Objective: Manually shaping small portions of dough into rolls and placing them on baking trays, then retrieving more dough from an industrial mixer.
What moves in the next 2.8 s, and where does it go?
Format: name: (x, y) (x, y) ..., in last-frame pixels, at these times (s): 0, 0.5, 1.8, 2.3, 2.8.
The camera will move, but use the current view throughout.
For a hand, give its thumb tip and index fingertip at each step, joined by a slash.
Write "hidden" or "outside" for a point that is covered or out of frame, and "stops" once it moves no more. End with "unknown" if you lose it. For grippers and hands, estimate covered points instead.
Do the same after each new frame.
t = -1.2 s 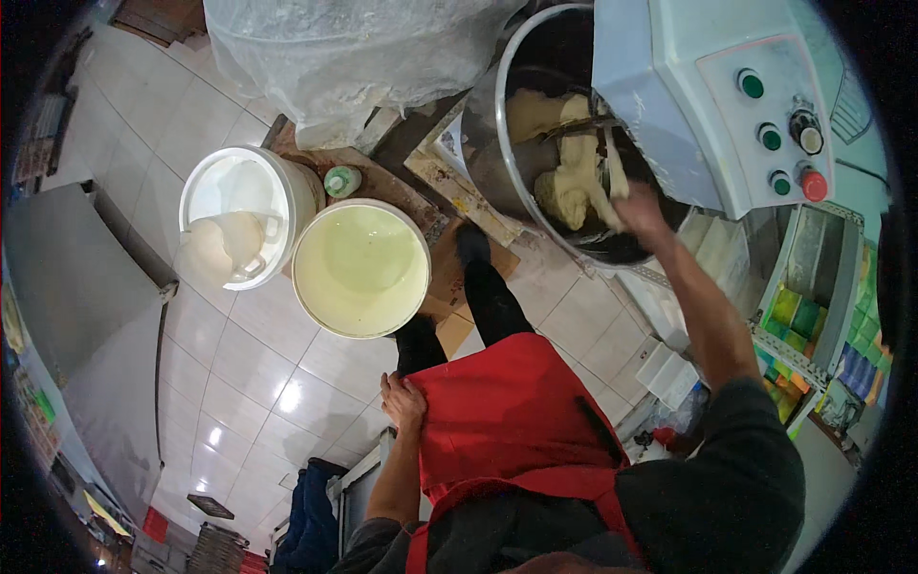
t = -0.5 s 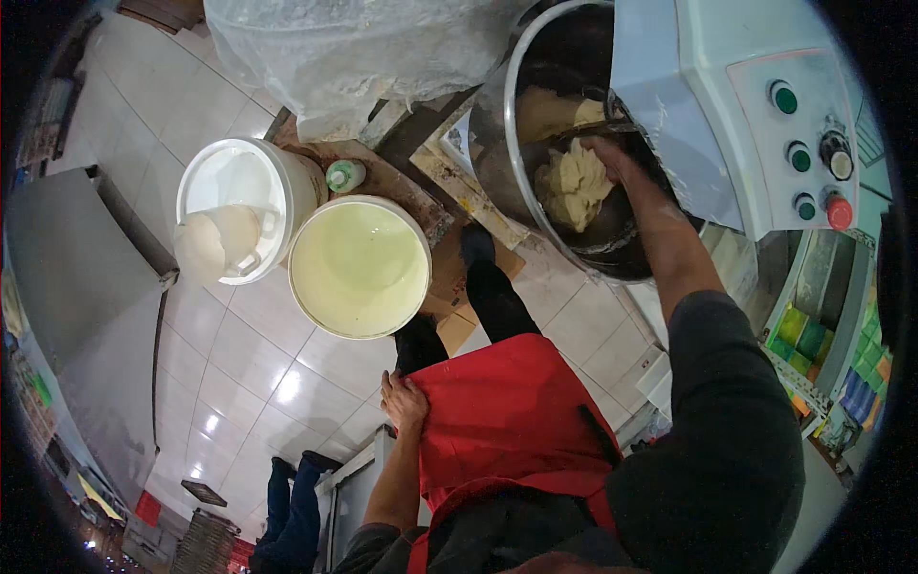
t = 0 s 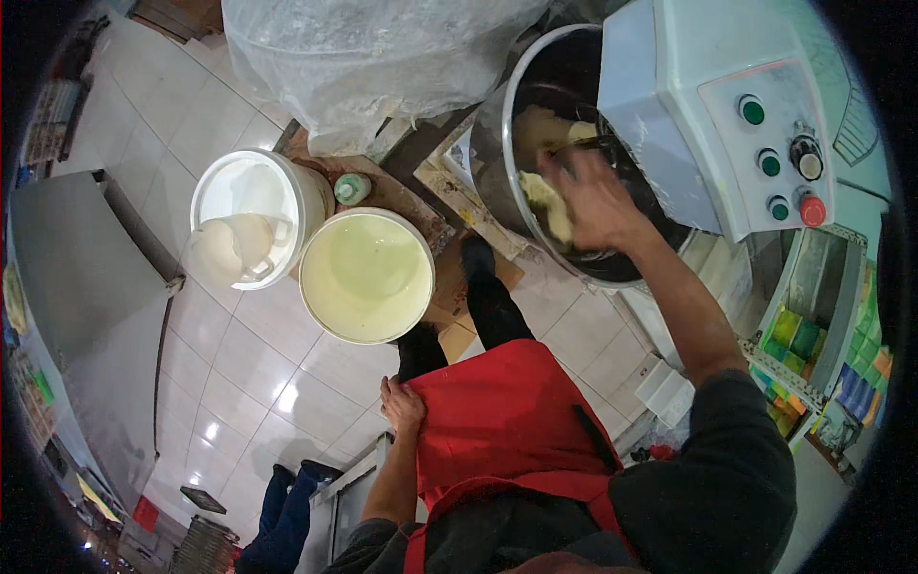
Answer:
large lump of pale yellow dough: (552, 194) (551, 174) (671, 303) (441, 428) hidden
left hand: (406, 385)/(395, 376) (409, 384)/(398, 376) (525, 341)/(497, 219) (423, 400)/(369, 358) unknown
right hand: (572, 216)/(559, 163) (539, 196)/(538, 172) (697, 453)/(667, 367) (475, 439)/(425, 410) (104, 486)/(74, 461)

